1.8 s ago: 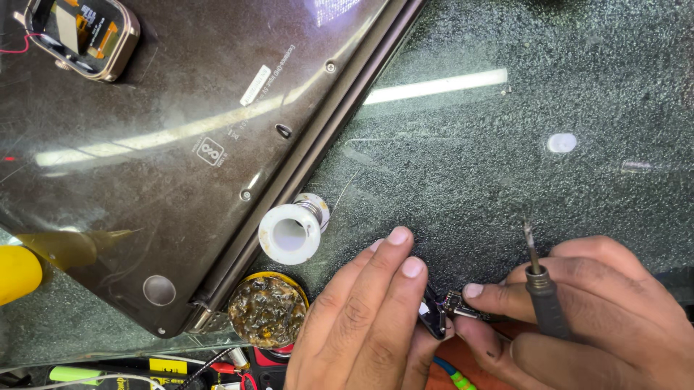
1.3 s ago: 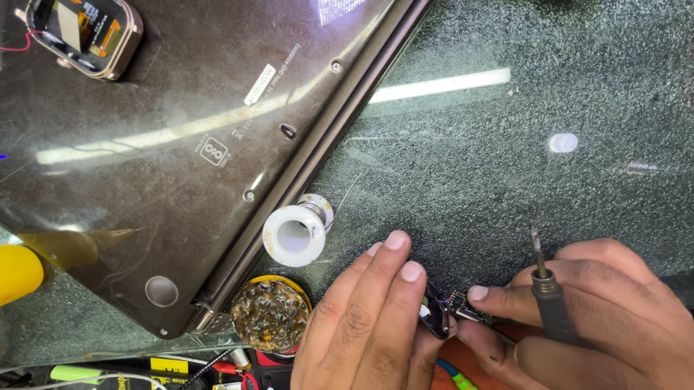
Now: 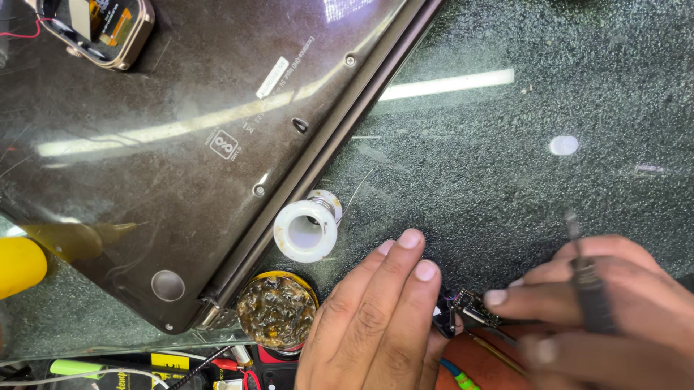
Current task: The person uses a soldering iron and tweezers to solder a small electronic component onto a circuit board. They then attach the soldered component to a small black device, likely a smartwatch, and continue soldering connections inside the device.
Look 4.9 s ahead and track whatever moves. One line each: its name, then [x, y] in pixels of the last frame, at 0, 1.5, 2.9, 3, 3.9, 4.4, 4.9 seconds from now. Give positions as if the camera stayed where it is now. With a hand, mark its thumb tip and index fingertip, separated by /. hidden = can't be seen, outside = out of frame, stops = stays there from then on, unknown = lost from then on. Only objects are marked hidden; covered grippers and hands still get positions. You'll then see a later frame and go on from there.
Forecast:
left hand: [438, 324]/[427, 270] [433, 287]/[432, 266] stops
right hand: [529, 366]/[531, 341] [609, 298]/[633, 260] [601, 298]/[629, 251] [601, 298]/[629, 252] [601, 303]/[632, 258] stops

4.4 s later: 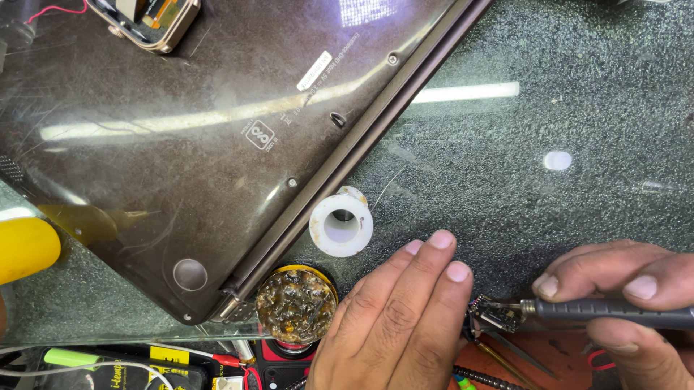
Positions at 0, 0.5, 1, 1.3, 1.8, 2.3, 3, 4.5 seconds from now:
soldering iron: [596, 310] [597, 311] [597, 311] [597, 311] [652, 305] [620, 326] [634, 333] [636, 352]
small circuit board: [497, 314] [497, 314] [497, 314] [497, 314] [497, 314] [492, 315] [489, 308] [478, 292]
black smartwatch back cover: [470, 324] [470, 324] [469, 324] [469, 324] [462, 322] [457, 320] [452, 322] [416, 221]
left hand: [453, 297]/[457, 267] [454, 294]/[457, 268] [454, 298]/[457, 268] [454, 299]/[458, 266] [451, 295]/[454, 266] [449, 300]/[451, 265] [445, 310]/[446, 267] [457, 316]/[462, 250]
right hand: [609, 315]/[640, 272] [606, 311]/[640, 270] [610, 314]/[641, 273] [609, 314]/[642, 277] [595, 360]/[618, 337] [485, 332]/[516, 324] [493, 330]/outside [554, 310]/[626, 334]

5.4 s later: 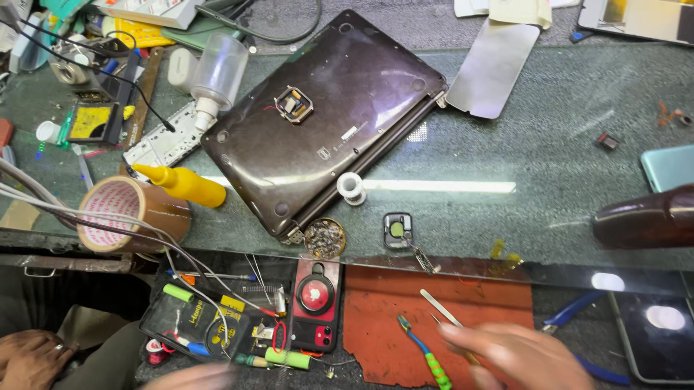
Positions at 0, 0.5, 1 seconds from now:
right hand: [470, 355]/[454, 322] [533, 334]/[559, 308] [528, 328]/[551, 302]

